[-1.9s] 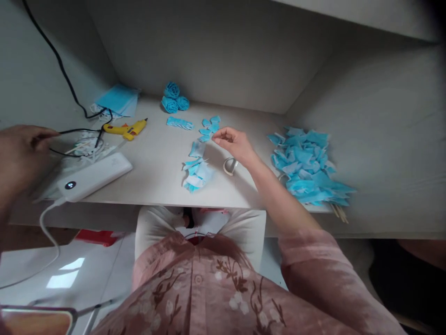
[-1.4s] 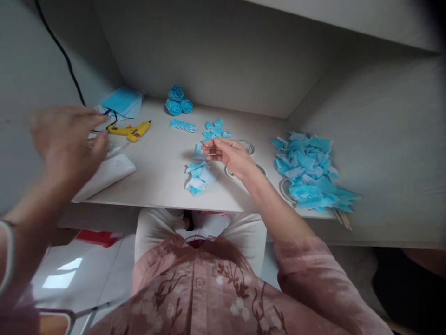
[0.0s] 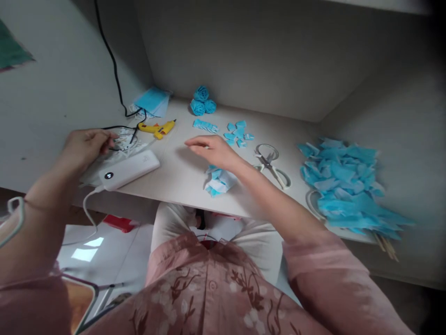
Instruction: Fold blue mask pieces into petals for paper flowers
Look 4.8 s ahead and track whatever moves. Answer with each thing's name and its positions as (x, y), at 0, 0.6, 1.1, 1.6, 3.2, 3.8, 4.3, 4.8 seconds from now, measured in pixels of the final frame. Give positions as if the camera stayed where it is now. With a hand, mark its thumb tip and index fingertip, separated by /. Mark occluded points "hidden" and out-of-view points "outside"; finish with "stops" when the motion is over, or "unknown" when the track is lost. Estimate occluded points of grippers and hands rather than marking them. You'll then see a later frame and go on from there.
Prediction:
small white scrap: hidden (120, 143) (164, 129) (204, 142) (238, 151) (211, 139) hidden hidden
thin wooden stick: (204, 148) (116, 150) (114, 146) (112, 142) stops
left hand: (110, 136)/(117, 140) (108, 144)/(114, 147) (149, 135)/(156, 138) (198, 145)/(202, 143) (231, 152)/(231, 146) (207, 139)/(202, 142) unknown
right hand: (189, 148)/(182, 148) (131, 146)/(128, 149) (163, 133)/(161, 129) (208, 143)/(208, 149) (242, 152)/(242, 155) (248, 156)/(244, 153) (259, 154)/(252, 152) (222, 145)/(217, 145)

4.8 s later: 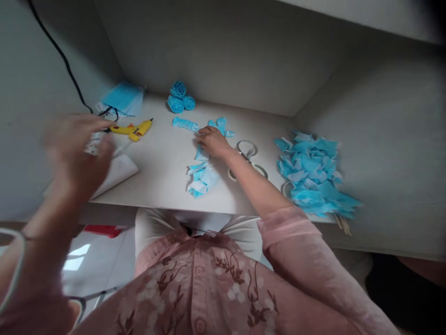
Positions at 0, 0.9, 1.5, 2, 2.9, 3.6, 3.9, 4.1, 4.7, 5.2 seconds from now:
blue and white mask piece: (201, 152) (206, 135) (214, 141) (208, 142) (214, 141) (216, 142) (215, 140) (216, 145) (215, 147) (212, 146)
left hand: (131, 141)/(135, 129) (207, 132)/(204, 118) (203, 133)/(203, 123) (210, 143)/(205, 143) (208, 141)/(206, 129) (208, 142)/(206, 147) (214, 145)/(209, 154) (213, 148)/(209, 152) (198, 126)/(204, 127) (206, 132)/(212, 133)
right hand: (202, 144)/(198, 144) (218, 136)/(217, 126) (219, 142)/(223, 124) (216, 146)/(217, 126) (219, 140)/(218, 145) (220, 140)/(220, 145) (218, 141)/(217, 146) (218, 142)/(216, 146) (219, 144)/(217, 149) (218, 143)/(215, 142)

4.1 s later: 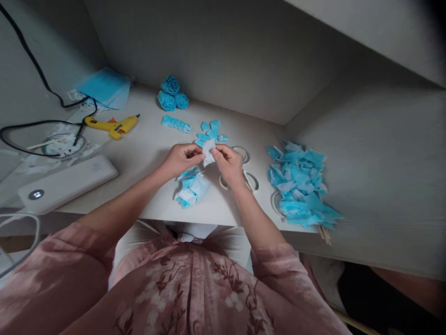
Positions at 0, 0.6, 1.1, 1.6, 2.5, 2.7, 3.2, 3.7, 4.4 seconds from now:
blue and white mask piece: (208, 153) (208, 155) (204, 152) (208, 151) (206, 154) (205, 149) (206, 143) (204, 143) (198, 141)
left hand: (206, 155)/(201, 159) (190, 130)/(197, 131) (199, 137)/(205, 137) (202, 153)/(205, 135) (203, 153)/(205, 138) (201, 150)/(200, 133) (195, 135)/(192, 122) (205, 151)/(198, 157) (200, 143)/(189, 150)
right hand: (211, 149)/(208, 152) (212, 151)/(210, 155) (211, 149)/(207, 148) (214, 147)/(209, 140) (214, 147)/(209, 140) (222, 140)/(213, 136) (207, 150)/(208, 150) (206, 152)/(205, 148) (215, 145)/(214, 131)

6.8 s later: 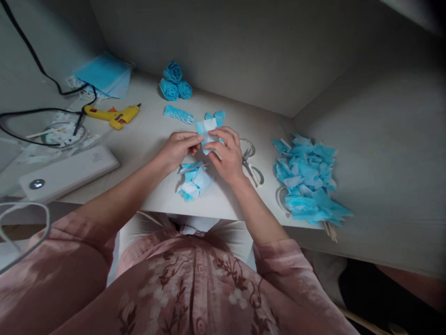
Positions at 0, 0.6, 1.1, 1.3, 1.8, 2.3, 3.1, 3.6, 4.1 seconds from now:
blue and white mask piece: (208, 133) (207, 133) (213, 132) (211, 134) (211, 138) (210, 142) (208, 149) (207, 145) (207, 145)
left hand: (206, 139)/(199, 146) (210, 141)/(201, 150) (211, 142)/(203, 150) (208, 143)/(200, 147) (207, 144)/(201, 145) (208, 142)/(203, 151) (212, 146)/(206, 152) (207, 142)/(203, 147) (205, 141)/(204, 146)
right hand: (207, 150)/(201, 148) (214, 139)/(214, 141) (215, 138)/(218, 127) (213, 140)/(215, 126) (210, 142)/(211, 126) (215, 138)/(212, 129) (212, 145)/(209, 146) (214, 142)/(209, 138) (209, 143)/(212, 150)

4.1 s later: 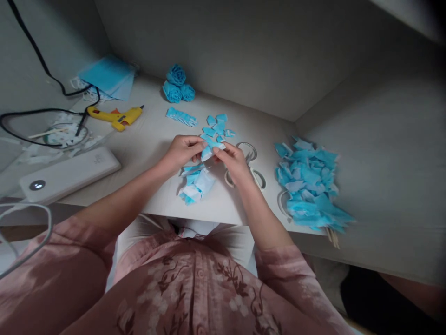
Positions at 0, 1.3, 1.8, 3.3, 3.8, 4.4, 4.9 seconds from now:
blue and white mask piece: (210, 148) (213, 150) (212, 148) (212, 137) (212, 139) (214, 141) (215, 141)
right hand: (212, 147)/(214, 153) (210, 153)/(214, 154) (212, 149)/(219, 157) (211, 147)/(211, 148) (212, 144)/(215, 146) (214, 144)/(219, 134) (217, 141)/(222, 125)

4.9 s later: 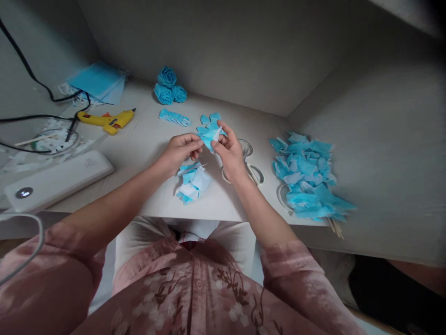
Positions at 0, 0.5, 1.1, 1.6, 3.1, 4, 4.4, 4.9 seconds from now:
left hand: (206, 142)/(200, 146) (202, 137)/(199, 143) (200, 130)/(201, 139) (206, 143)/(199, 144) (202, 139)/(195, 142) (207, 140)/(200, 145) (206, 146)/(201, 147) (207, 150)/(202, 152)
right hand: (211, 136)/(215, 121) (207, 141)/(210, 123) (209, 139)/(212, 124) (209, 139)/(212, 122) (205, 148)/(200, 146) (206, 141)/(206, 131) (206, 142)/(204, 135) (209, 140)/(210, 137)

